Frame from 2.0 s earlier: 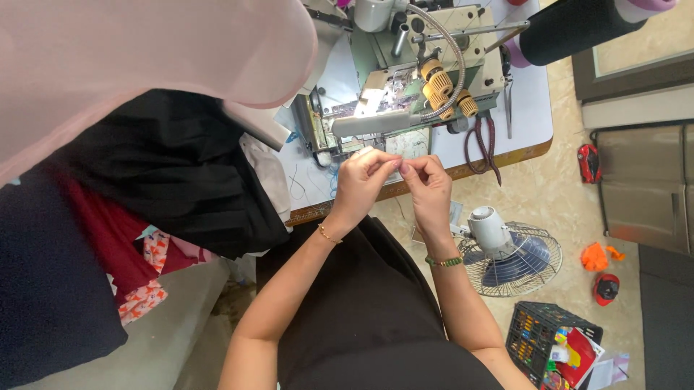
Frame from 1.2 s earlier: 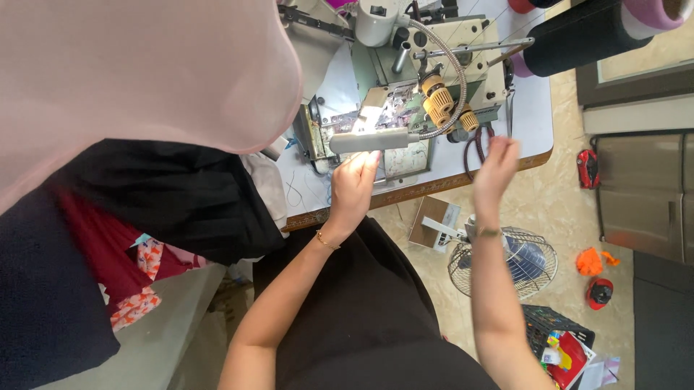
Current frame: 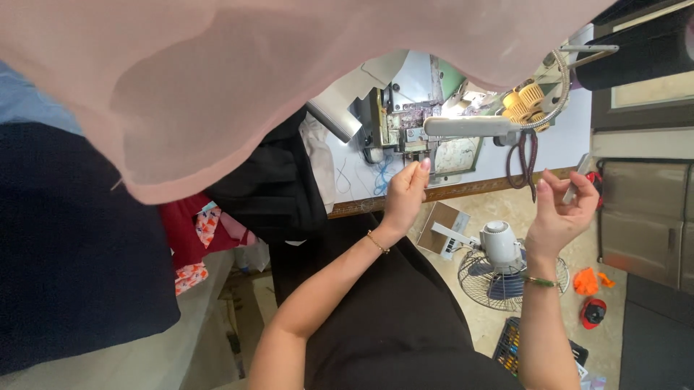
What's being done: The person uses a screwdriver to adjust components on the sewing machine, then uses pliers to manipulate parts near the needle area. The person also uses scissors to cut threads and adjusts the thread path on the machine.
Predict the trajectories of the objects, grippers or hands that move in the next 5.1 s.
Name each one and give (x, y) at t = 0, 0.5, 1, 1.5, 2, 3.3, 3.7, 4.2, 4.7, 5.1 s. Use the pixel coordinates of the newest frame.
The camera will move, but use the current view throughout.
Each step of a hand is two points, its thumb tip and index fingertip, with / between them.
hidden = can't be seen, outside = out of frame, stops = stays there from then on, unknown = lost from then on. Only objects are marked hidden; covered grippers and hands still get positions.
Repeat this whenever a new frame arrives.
metal tweezers: (577, 179) (453, 205) (453, 198) (443, 190) (450, 189) (445, 189) (445, 191) (452, 192) (439, 181) (427, 176)
left hand: (425, 163)/(423, 187) (397, 153)/(404, 181) (397, 149)/(404, 176) (395, 151)/(402, 175) (400, 167)/(413, 165) (400, 141)/(407, 147) (402, 141)/(411, 143) (411, 145)/(414, 115) (418, 153)/(412, 142) (415, 155)/(414, 143)
right hand: (550, 182)/(571, 176) (475, 208)/(460, 197) (443, 195)/(451, 189) (428, 186)/(436, 181) (435, 182)/(440, 181) (425, 183)/(438, 186) (426, 183)/(437, 188) (438, 177)/(443, 182) (433, 161)/(435, 164) (426, 159)/(430, 159)

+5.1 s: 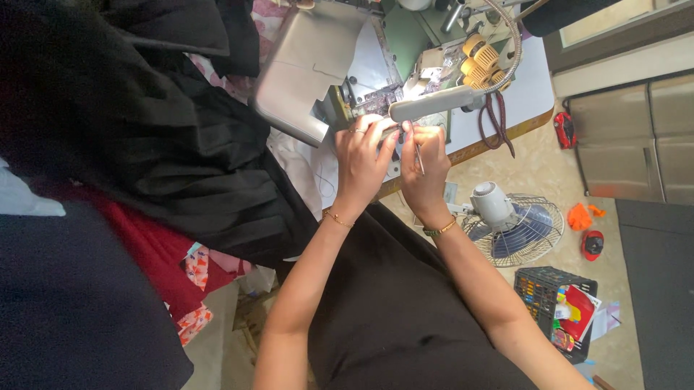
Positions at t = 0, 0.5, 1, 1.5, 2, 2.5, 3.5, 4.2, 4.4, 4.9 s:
metal tweezers: (418, 154) (420, 158) (429, 158) (446, 158) (436, 155) (435, 153) (424, 156) stops
left hand: (396, 135)/(392, 123) (385, 125)/(380, 119) (396, 134)/(386, 119) (377, 142)/(375, 127) (391, 129)/(384, 118) (381, 124)/(373, 124) (370, 116)/(382, 121) stops
right hand: (407, 136)/(413, 135) (408, 140)/(410, 141) (415, 144)/(417, 141) (435, 154)/(445, 153) (424, 154)/(432, 149) (425, 154)/(433, 146) (410, 151)/(419, 148) (406, 153)/(417, 151) stops

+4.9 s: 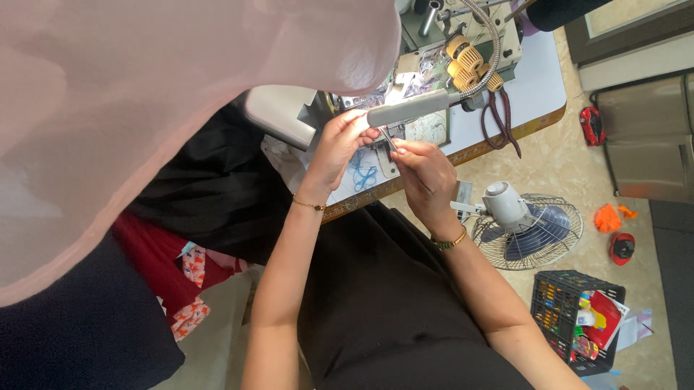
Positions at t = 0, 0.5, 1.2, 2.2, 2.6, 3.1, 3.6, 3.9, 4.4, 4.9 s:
metal tweezers: (407, 163) (415, 164) (409, 158) (400, 150) (397, 147) (403, 158) (404, 165) (402, 158) stops
left hand: (363, 116)/(376, 118) (371, 126)/(367, 118) (382, 134)/(376, 122) (376, 133)/(375, 125) (377, 133)/(375, 125) (376, 129)/(375, 120) (384, 125)/(386, 128) stops
right hand: (391, 154)/(400, 155) (400, 146)/(408, 152) (400, 138)/(403, 139) (393, 134)/(395, 134) (391, 133)/(394, 130) (392, 142)/(394, 143) (395, 161)/(411, 156) (524, 88)/(552, 71) (541, 18)/(526, 22) (533, 14)/(514, 15)

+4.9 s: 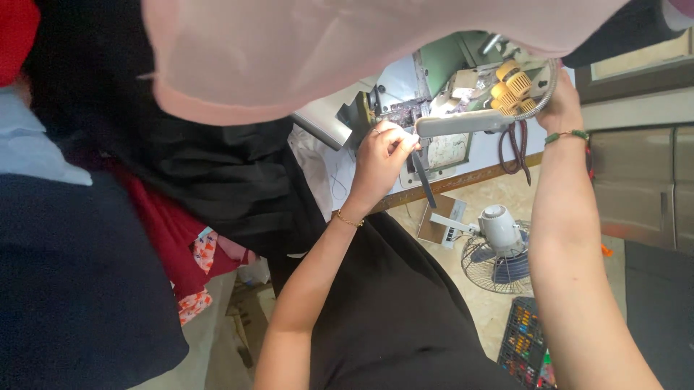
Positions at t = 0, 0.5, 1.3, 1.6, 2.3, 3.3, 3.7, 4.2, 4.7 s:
metal tweezers: (422, 175) (423, 177) (428, 180) (427, 172) (443, 168) (450, 175) (453, 174) (457, 173) (460, 173)
left hand: (415, 139)/(416, 146) (418, 140)/(417, 147) (419, 145)/(417, 152) (411, 142)/(413, 146) (413, 146)/(409, 144) (408, 138)/(402, 134) (411, 157)/(408, 155) (398, 144)/(396, 149) (402, 136)/(402, 136)
right hand: (557, 55)/(538, 54) (555, 50)/(543, 55) (483, 167)/(497, 157) (425, 175)/(428, 162) (437, 162)/(437, 159) (442, 166)/(444, 167) (417, 149)/(414, 133) (422, 151)/(419, 145) (442, 165)/(449, 149)

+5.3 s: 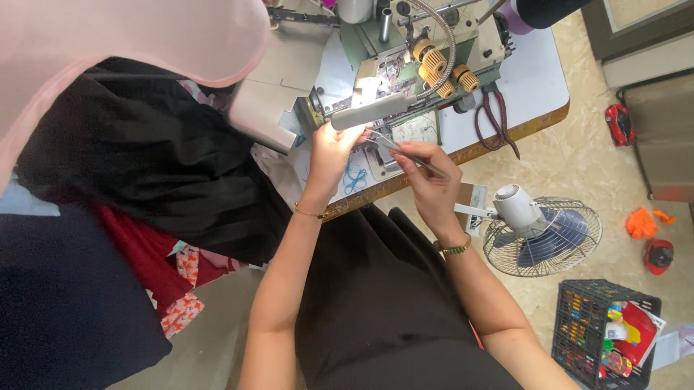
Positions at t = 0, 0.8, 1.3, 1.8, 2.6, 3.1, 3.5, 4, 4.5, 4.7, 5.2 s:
metal tweezers: (409, 156) (401, 162) (403, 164) (413, 158) (414, 155) (417, 153) (421, 152) (426, 148) stops
left hand: (360, 125)/(365, 119) (361, 124)/(370, 123) (362, 122)/(372, 122) (360, 130)/(353, 117) (377, 144)/(374, 126) stops
right hand: (400, 160)/(403, 149) (390, 158)/(399, 156) (391, 158)/(398, 159) (402, 148)/(407, 152) (402, 141)/(405, 144) (402, 138)/(406, 142) (405, 135)/(409, 141) (410, 133)/(415, 138) stops

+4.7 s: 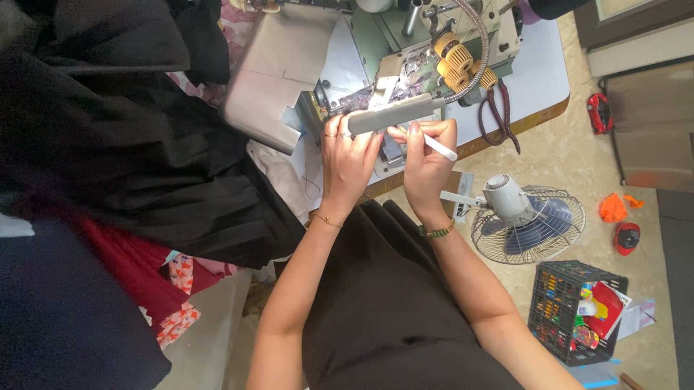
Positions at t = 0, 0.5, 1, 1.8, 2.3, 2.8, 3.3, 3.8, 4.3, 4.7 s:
metal tweezers: (430, 142) (431, 141) (426, 141) (409, 152) (407, 149) (406, 147) (392, 139) hidden hidden hidden
left hand: (380, 137)/(373, 122) (379, 137)/(372, 122) (379, 135)/(372, 121) (378, 135)/(371, 120) (378, 135)/(371, 120) (377, 136)/(370, 117) (384, 160)/(385, 143) (318, 106)/(317, 100) (352, 81)/(337, 94) (354, 82)/(338, 93)
right hand: (415, 126)/(419, 132) (414, 123)/(418, 129) (410, 125)/(415, 131) (395, 132)/(399, 136) (391, 130)/(398, 131) (391, 131)/(400, 133) (397, 158)/(411, 154) (372, 209)/(385, 182) (377, 206)/(386, 182) (377, 204)/(385, 181)

